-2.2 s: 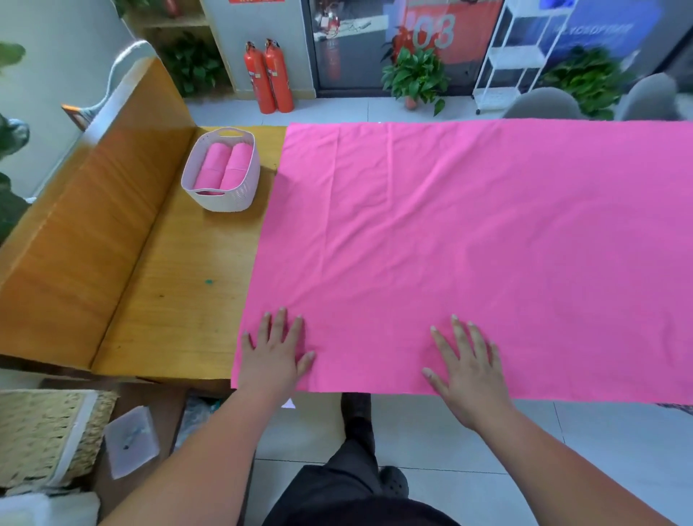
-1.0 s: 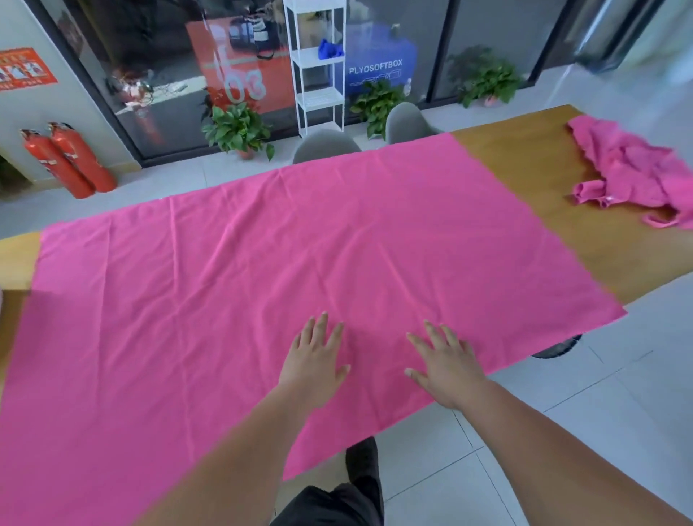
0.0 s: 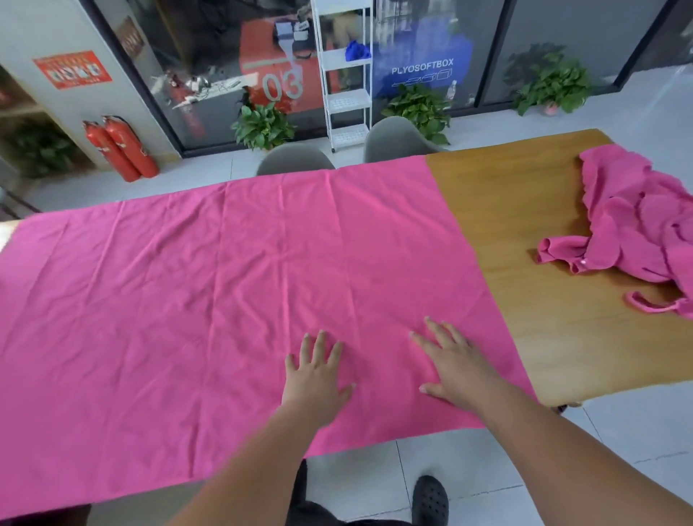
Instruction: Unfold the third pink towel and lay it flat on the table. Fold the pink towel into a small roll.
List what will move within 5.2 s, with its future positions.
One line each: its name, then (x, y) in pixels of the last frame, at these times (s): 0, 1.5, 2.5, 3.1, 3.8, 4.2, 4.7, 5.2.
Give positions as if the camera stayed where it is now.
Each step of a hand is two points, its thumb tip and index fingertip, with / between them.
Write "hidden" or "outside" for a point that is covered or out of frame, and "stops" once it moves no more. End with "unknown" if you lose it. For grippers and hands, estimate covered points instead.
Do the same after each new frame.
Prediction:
left hand: (353, 381)/(337, 337) (367, 414)/(341, 360) outside outside outside outside outside outside
right hand: (419, 388)/(414, 327) (416, 391)/(411, 332) outside/(78, 471) outside outside/(24, 344) outside outside outside

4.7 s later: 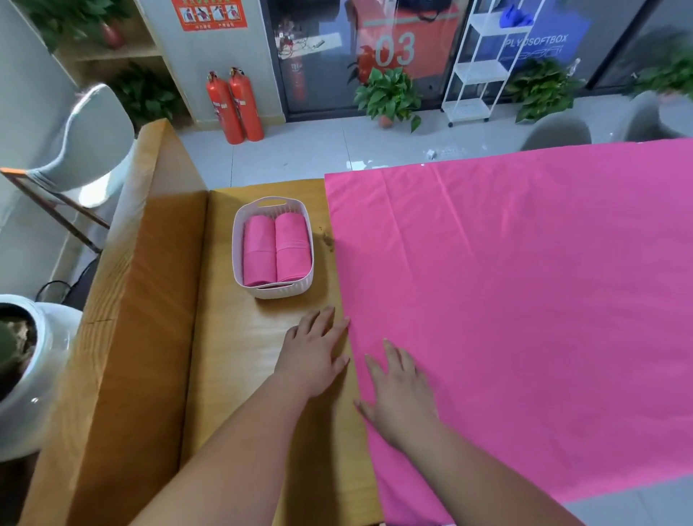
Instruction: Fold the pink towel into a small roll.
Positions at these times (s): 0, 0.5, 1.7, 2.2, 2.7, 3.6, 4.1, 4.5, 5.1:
large pink towel: (531, 314) (531, 314) (628, 300) outside outside outside outside outside outside
left hand: (348, 354)/(345, 314) (345, 337)/(343, 309) (432, 237)/(413, 222) (600, 198)/(567, 176) outside outside outside outside outside
right hand: (356, 395)/(369, 347) (376, 380)/(365, 347) (459, 339)/(473, 314) (681, 313)/outside outside outside outside outside outside

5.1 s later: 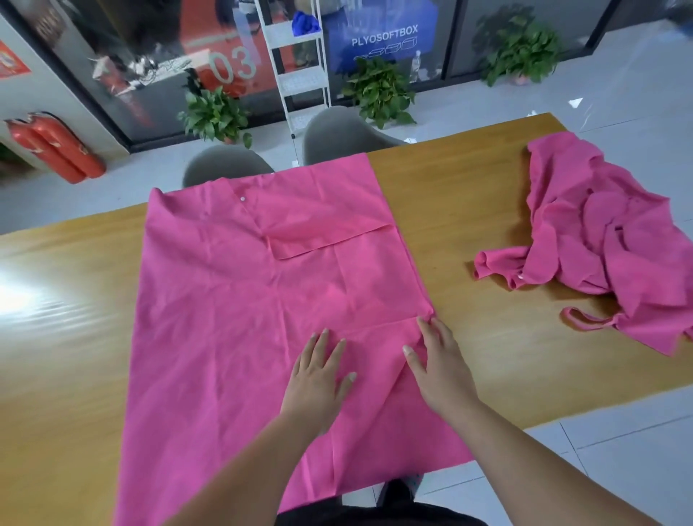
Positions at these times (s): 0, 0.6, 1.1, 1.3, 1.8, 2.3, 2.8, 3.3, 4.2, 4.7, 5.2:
large pink towel: (281, 320) (259, 323) (264, 346) (276, 354) (294, 363) (293, 369) (288, 358) (291, 355) (313, 362) (307, 366) (289, 373)
left hand: (352, 370)/(340, 336) (338, 398)/(325, 357) (397, 436)/(376, 383) (453, 489)/(438, 426) (440, 523)/(430, 469) outside/(356, 482) outside/(324, 501) (299, 506)/(288, 508) (315, 525)/outside outside outside
right hand: (407, 344)/(421, 315) (377, 411)/(396, 378) (424, 421)/(431, 388) (476, 432)/(478, 395) (480, 457)/(469, 436) (483, 440)/(488, 430) (483, 450)/(493, 450) (490, 454)/(498, 447) (516, 476)/(503, 472) (458, 481)/(449, 481) outside/(350, 523)

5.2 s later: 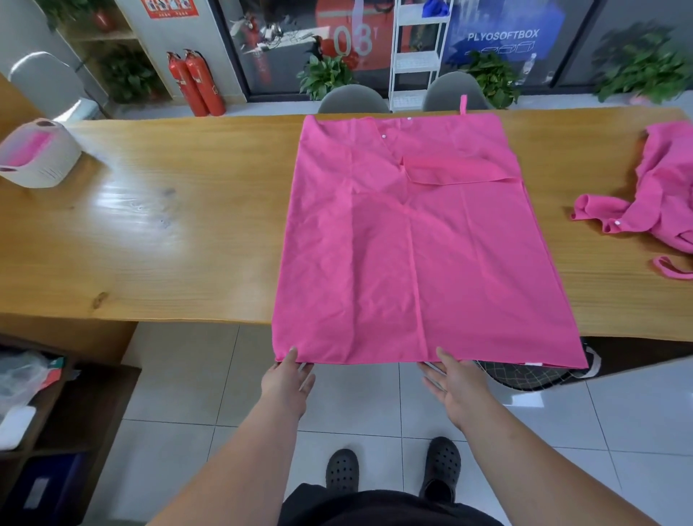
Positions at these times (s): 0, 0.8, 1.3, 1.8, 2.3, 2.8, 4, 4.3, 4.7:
large pink towel: (414, 230) (394, 233) (394, 234) (392, 246) (387, 237) (389, 243) (390, 252) (383, 253) (390, 248)
left hand: (298, 350)/(295, 353) (268, 335)/(267, 323) (276, 319)/(283, 308) (243, 385)/(262, 375) (266, 354)/(272, 336) (320, 306)/(316, 305) (368, 271)/(362, 245) (374, 257)/(372, 231) (384, 228)/(377, 209)
right hand: (434, 352)/(431, 354) (421, 350)/(418, 337) (419, 349)/(421, 339) (408, 374)/(407, 369) (422, 379)/(427, 362) (443, 311)/(456, 315) (441, 275)/(440, 257) (441, 278)/(445, 272) (497, 209)/(486, 194)

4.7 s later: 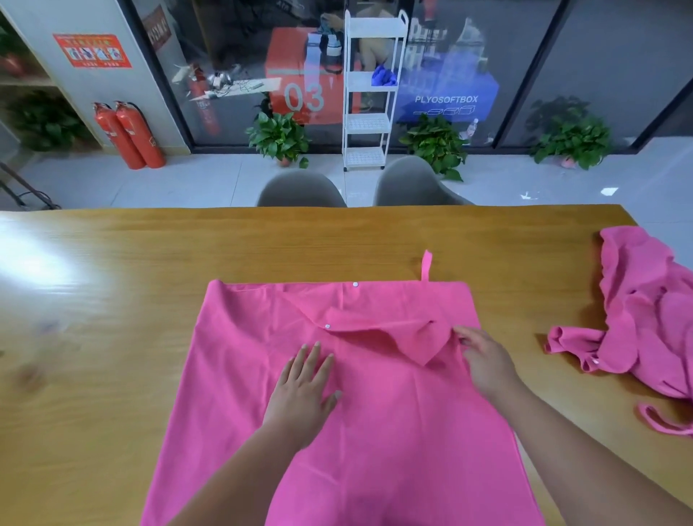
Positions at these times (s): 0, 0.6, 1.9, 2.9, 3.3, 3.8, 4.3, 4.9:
large pink towel: (346, 412) (355, 378) (358, 362) (370, 347) (372, 350) (368, 353) (352, 373) (352, 373)
left hand: (337, 388)/(329, 351) (363, 335)/(354, 306) (353, 288)/(350, 283) (337, 268)/(351, 268) (349, 269)/(355, 265) (342, 268)/(351, 266) (358, 312)/(356, 288) (291, 299)/(285, 278)
right hand: (470, 355)/(456, 331) (458, 316)/(459, 298) (460, 287)/(470, 284) (477, 256)/(477, 256) (476, 252)/(475, 251) (478, 258)/(479, 258) (426, 305)/(432, 286) (337, 312)/(344, 280)

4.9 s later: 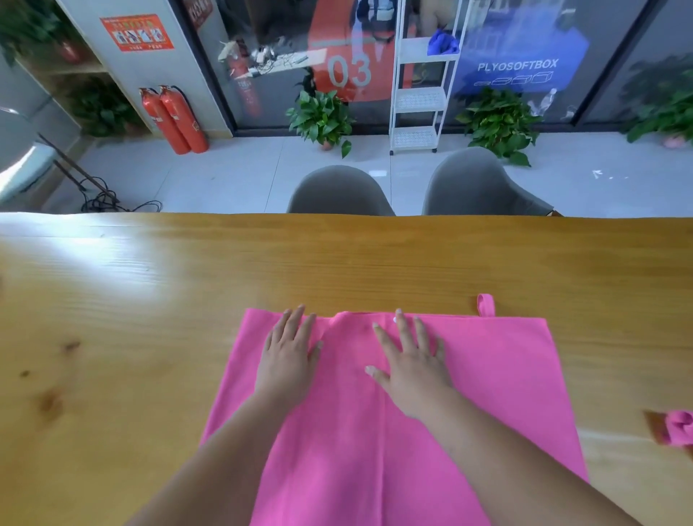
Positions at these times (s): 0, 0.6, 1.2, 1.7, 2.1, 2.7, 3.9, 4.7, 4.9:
large pink towel: (384, 428) (385, 429) (370, 426) (365, 423) (357, 419) (371, 428) (377, 391) stops
left hand: (315, 339)/(310, 311) (256, 322)/(257, 311) (237, 298)/(221, 308) (234, 298)/(213, 302) (231, 301)/(216, 297) (253, 316)/(244, 298) (323, 301)/(307, 272) (354, 374)/(343, 333) (305, 375)/(290, 337)
right hand: (369, 362)/(380, 319) (360, 364)/(380, 318) (357, 365)/(377, 317) (356, 364)/(376, 316) (355, 364)/(376, 315) (355, 361)/(376, 315) (407, 300)/(429, 275) (389, 367)/(402, 332) (444, 379)/(464, 343)

